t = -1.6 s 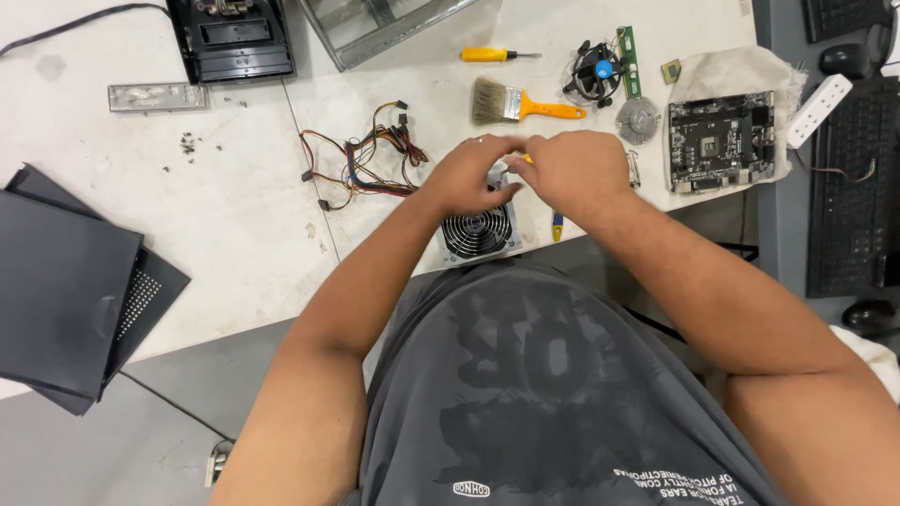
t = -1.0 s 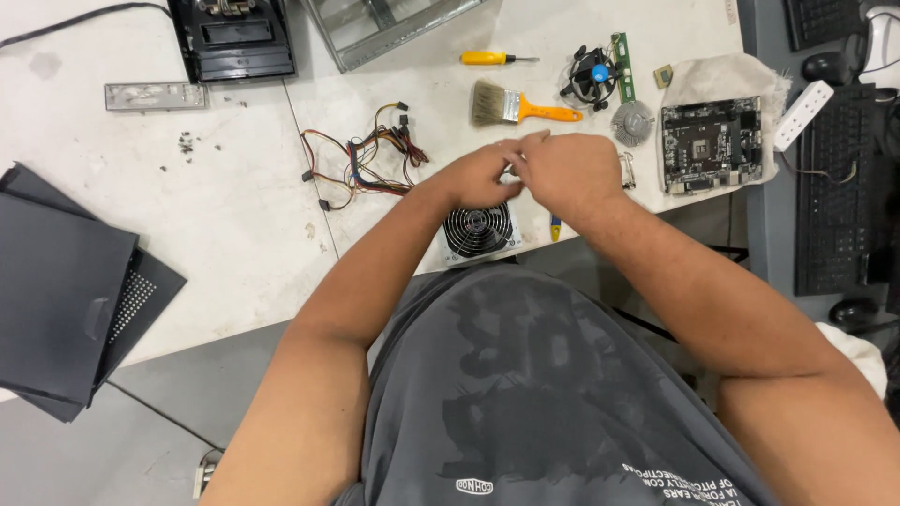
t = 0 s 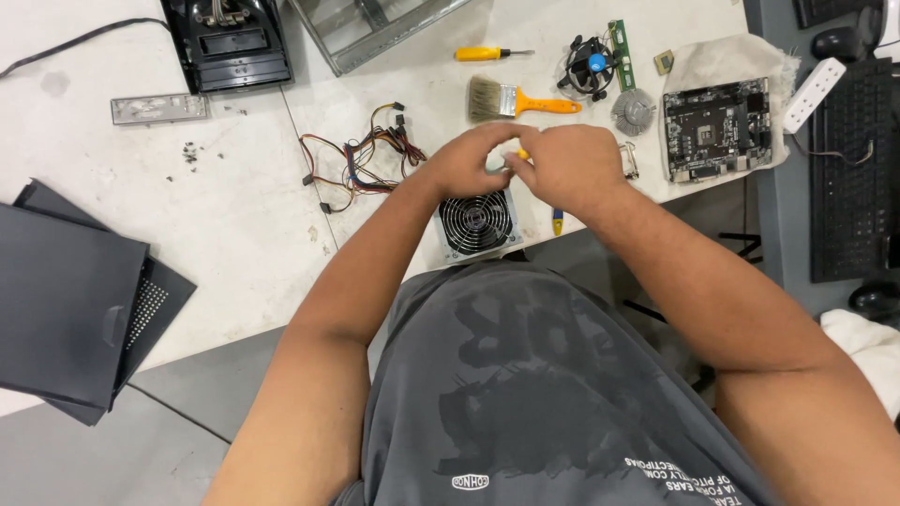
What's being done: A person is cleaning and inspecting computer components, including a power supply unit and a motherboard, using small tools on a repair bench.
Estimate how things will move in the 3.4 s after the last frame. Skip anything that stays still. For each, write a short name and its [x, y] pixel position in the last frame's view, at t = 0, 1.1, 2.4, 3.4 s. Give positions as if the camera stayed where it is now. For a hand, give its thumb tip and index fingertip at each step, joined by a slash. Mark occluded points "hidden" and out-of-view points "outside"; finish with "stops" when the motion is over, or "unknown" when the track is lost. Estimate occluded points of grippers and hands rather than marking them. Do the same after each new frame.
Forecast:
yellow-handled screwdriver: [522, 155] [531, 154] [548, 160] [547, 240]
left hand: [516, 171]/[533, 134] [522, 167]/[527, 148] [492, 186]/[497, 159] [519, 247]/[522, 226]
right hand: [517, 159]/[529, 145] [518, 155]/[540, 149] [540, 153]/[550, 153] [553, 236]/[560, 236]

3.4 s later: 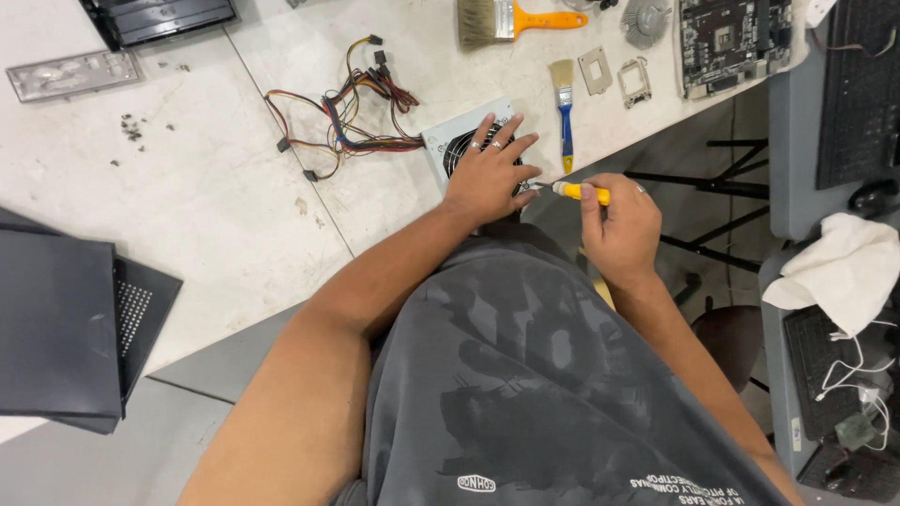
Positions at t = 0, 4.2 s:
left hand: [535, 195]/[536, 172] [469, 150]/[463, 140]
right hand: [585, 186]/[590, 184] [474, 244]/[477, 253]

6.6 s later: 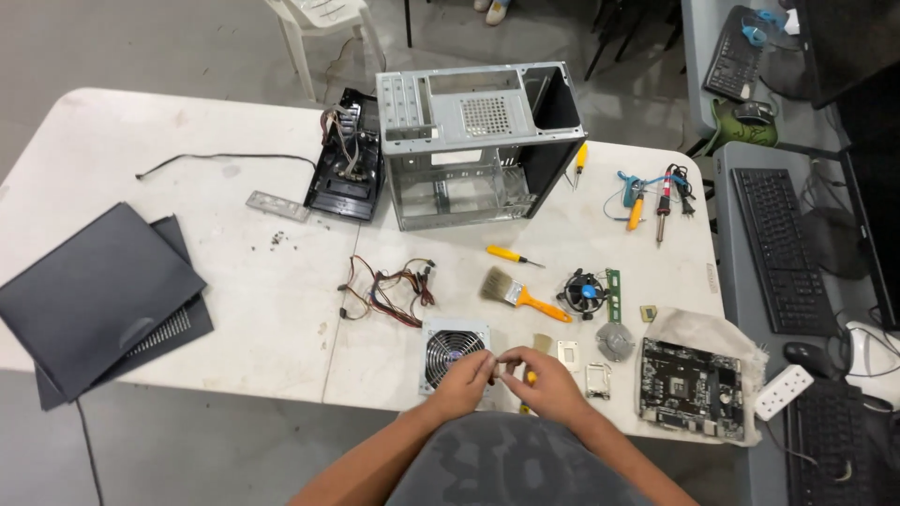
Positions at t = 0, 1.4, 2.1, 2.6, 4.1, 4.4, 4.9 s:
yellow-handled screwdriver: [530, 379] [508, 392] stops
left hand: [494, 357]/[493, 375] [454, 373]/[450, 369] [457, 369]/[453, 366] [457, 369]/[454, 368] [432, 384]/[433, 376] [437, 382]/[433, 380] [388, 362]/[380, 369]
right hand: [502, 372]/[501, 361] [487, 393]/[492, 391] stops

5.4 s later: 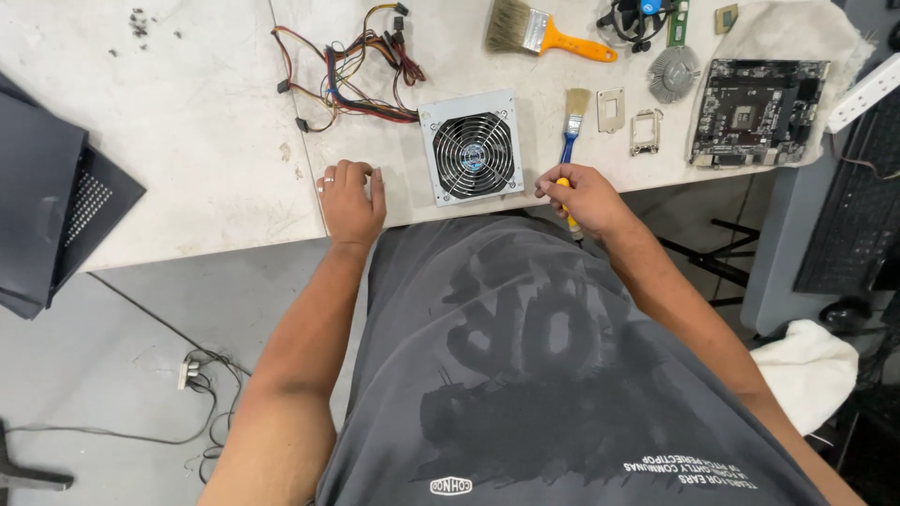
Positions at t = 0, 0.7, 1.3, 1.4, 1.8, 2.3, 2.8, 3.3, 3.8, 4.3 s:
yellow-handled screwdriver: [565, 197] [579, 177] [561, 178] [561, 178] [557, 205] [562, 194] [551, 190] [537, 190] [546, 194] [541, 189]
left hand: [381, 174]/[373, 176] [514, 191]/[513, 180] [514, 192]/[512, 183] [515, 192]/[511, 184] [517, 190]/[513, 186] [537, 215]/[532, 185] [538, 206]/[542, 189] [534, 201]/[529, 186] [542, 200]/[545, 189] [541, 195]/[541, 191]
right hand: [543, 186]/[540, 186] [574, 166]/[576, 169] [556, 167]/[558, 171] [556, 169]/[557, 171] [547, 203]/[547, 195] [542, 187]/[572, 194] [539, 195]/[574, 202] [528, 194]/[563, 187] [540, 193]/[575, 202] [542, 193]/[569, 186]

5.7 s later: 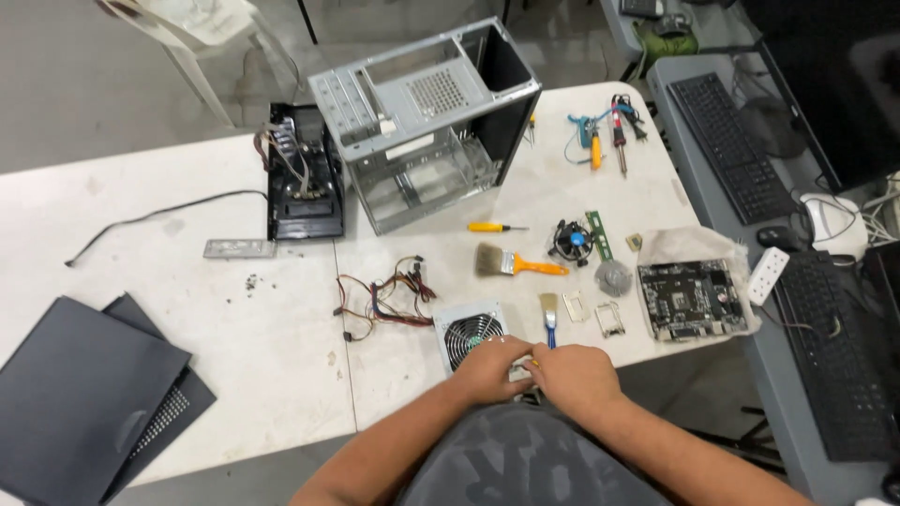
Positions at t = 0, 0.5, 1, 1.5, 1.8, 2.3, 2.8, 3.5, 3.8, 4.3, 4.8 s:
yellow-handled screwdriver: [534, 363] [528, 366] [528, 366] [531, 369] [533, 371] [536, 374] [604, 337] [507, 384] [515, 374] [583, 359] [550, 353]
left hand: [530, 375]/[535, 364] [528, 375]/[526, 369] [531, 376]/[532, 368] [521, 372]/[524, 369] [525, 368]/[522, 369] [525, 379]/[520, 364] [417, 395]/[407, 381] [468, 366]/[467, 382] [482, 362]/[489, 376] [501, 365]/[496, 382] [522, 356]/[528, 363]
right hand: [528, 369]/[544, 364] [524, 372]/[542, 363] [534, 374]/[543, 365] [533, 370]/[537, 363] [551, 361]/[542, 359] [539, 379]/[548, 366] [598, 322]/[607, 330] [489, 388]/[489, 383] [500, 379]/[503, 384] [575, 362]/[577, 333] [543, 365]/[536, 361]

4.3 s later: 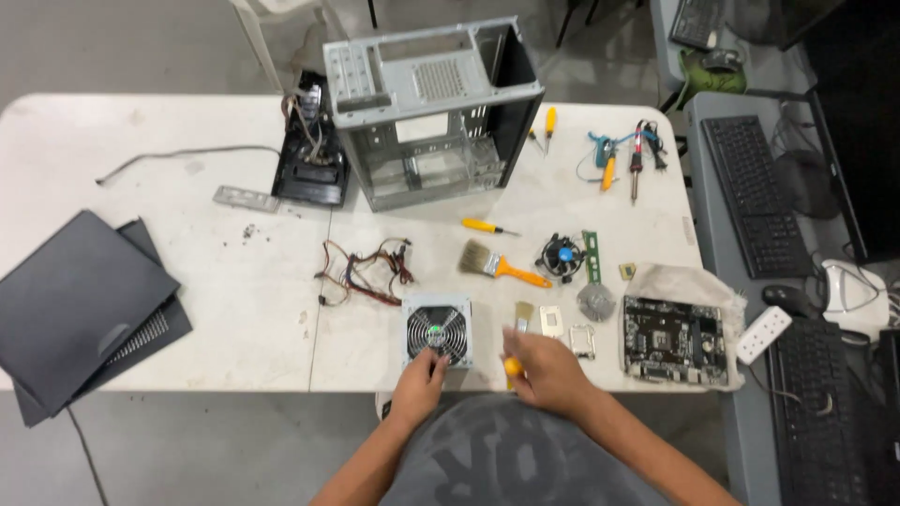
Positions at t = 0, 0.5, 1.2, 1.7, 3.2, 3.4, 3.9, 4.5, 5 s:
yellow-handled screwdriver: [512, 367] [490, 356] [453, 345] [452, 346] [425, 364] [429, 372] [421, 381] [397, 359] [386, 346]
left hand: [448, 360]/[440, 376] [469, 356]/[473, 364] [436, 348]/[438, 359] [434, 344]/[429, 356] [382, 350]/[387, 349] [384, 355]/[382, 344] [396, 358]/[398, 365] [386, 368]/[389, 376] [382, 356]/[390, 369]
right hand: [508, 369]/[508, 338] [478, 366]/[474, 361] [438, 357]/[438, 352] [440, 352]/[435, 348] [414, 367]/[417, 360] [419, 373]/[423, 367] [413, 377]/[415, 374] [393, 364]/[399, 361] [386, 362]/[391, 358]

